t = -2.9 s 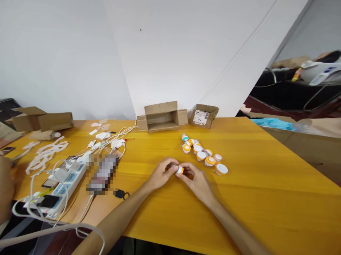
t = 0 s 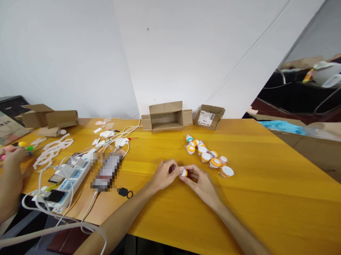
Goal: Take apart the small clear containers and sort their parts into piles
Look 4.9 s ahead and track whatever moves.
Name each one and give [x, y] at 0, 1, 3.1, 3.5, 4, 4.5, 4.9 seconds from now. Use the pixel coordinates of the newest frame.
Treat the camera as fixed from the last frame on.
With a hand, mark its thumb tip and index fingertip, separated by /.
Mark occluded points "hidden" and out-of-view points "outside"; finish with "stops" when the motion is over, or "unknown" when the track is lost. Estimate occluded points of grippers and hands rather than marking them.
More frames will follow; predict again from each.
left hand: [183, 167]/[178, 172] [111, 182]/[96, 168] [109, 180]/[93, 165] [171, 177]/[173, 160] [183, 167]/[180, 173] [183, 169]/[181, 171] [183, 172]/[183, 170]

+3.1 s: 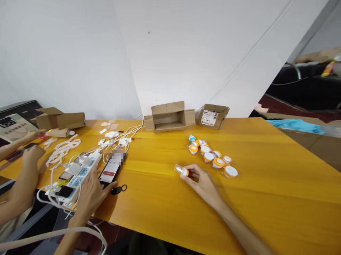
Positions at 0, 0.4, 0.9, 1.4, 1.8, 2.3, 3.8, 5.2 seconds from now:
small orange and white container body: [184, 172] [185, 173] [186, 169] [186, 170] [185, 172] [185, 180] [187, 177] [186, 177]
clear plastic cap: [178, 169] [178, 168] [182, 168] [181, 168] [181, 169] [179, 172] [166, 154] [165, 153]
left hand: [113, 178]/[99, 164] [173, 176]/[175, 160] [185, 167]/[182, 173] [185, 168]/[184, 170] [185, 171]/[185, 170] [184, 173]/[184, 167] [167, 154]/[166, 156] [181, 170]/[186, 175]
right hand: [180, 175]/[183, 172] [180, 174]/[183, 172] [182, 173]/[184, 171] [182, 174]/[184, 171] [182, 174]/[184, 171] [180, 175]/[183, 170] [181, 173]/[184, 170] [180, 176]/[177, 169]

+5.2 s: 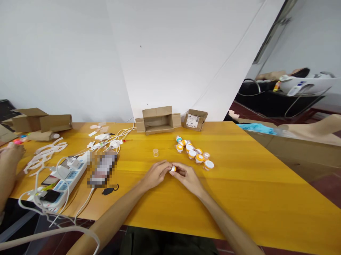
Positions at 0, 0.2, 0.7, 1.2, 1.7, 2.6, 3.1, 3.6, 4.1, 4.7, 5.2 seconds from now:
small orange and white container body: [174, 169] [173, 170] [175, 166] hidden hidden [169, 175] stops
left hand: [170, 167]/[174, 172] [170, 166]/[173, 172] [167, 162]/[167, 163] [170, 165]/[171, 165] [162, 157]/[163, 156] [167, 161]/[169, 157] [168, 161]/[171, 159] [166, 160]/[169, 157] [158, 164]/[162, 164] [166, 160]/[167, 161] [169, 163]/[167, 164]
right hand: [169, 172]/[166, 167] [170, 172]/[167, 169] [173, 168]/[175, 166] [174, 169]/[172, 165] [166, 168]/[162, 159] [166, 158]/[165, 163] [166, 157]/[166, 167] [168, 157]/[169, 168] [168, 156]/[168, 163] [165, 160]/[162, 161] [167, 157]/[169, 167]

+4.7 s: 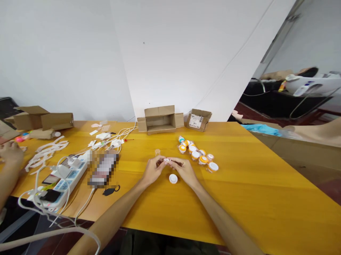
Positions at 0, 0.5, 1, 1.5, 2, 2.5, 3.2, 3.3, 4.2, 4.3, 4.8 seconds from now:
small orange and white container body: [173, 179] [173, 179] [173, 179] [173, 179] [173, 179] [173, 179] [172, 166] [171, 167] stops
left hand: [168, 161]/[169, 161] [171, 164]/[169, 164] [165, 161]/[167, 163] [159, 160]/[163, 160] [165, 164]/[166, 163] [162, 162]/[165, 161] [171, 172]/[170, 166] [170, 169]/[169, 166] [168, 169]/[168, 168] [168, 169]/[168, 169] [166, 170]/[166, 172]
right hand: [168, 161]/[164, 161] [169, 158]/[171, 168] [170, 157]/[170, 168] [165, 165]/[165, 168] [168, 161]/[166, 165] [171, 190]/[167, 174] [167, 169]/[167, 164] [166, 170]/[166, 164] [167, 169]/[167, 163] stops

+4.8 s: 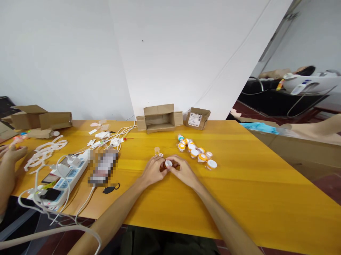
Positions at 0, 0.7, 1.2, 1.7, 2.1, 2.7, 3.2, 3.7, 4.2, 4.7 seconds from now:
left hand: [166, 168]/[166, 169] [167, 169]/[168, 168] [168, 169]/[166, 168] [170, 166]/[168, 164] [169, 165]/[174, 160] [169, 165]/[172, 165] [170, 163]/[169, 166] [163, 167]/[163, 170] [165, 163]/[169, 162] [167, 165]/[173, 164]
right hand: [166, 165]/[164, 163] [173, 162]/[168, 161] [168, 164]/[167, 169] [168, 162]/[168, 161] [170, 159]/[171, 160] [170, 159]/[170, 161] [169, 160]/[170, 162] [173, 157]/[174, 159] [171, 158]/[172, 159] [170, 159]/[168, 160]

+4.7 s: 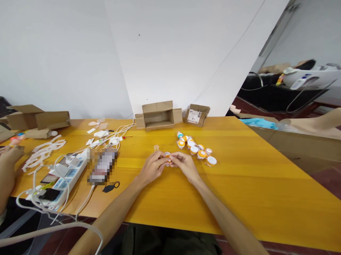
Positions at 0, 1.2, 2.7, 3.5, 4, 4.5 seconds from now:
left hand: [166, 162]/[172, 162] [164, 161]/[163, 162] [169, 161]/[167, 164] [162, 162]/[163, 167] [162, 161]/[164, 165] [160, 158]/[163, 161]
right hand: [169, 157]/[168, 157] [173, 157]/[172, 158] [163, 164]/[163, 164] [162, 171]/[161, 169] [164, 169]/[160, 166] [165, 167]/[163, 168]

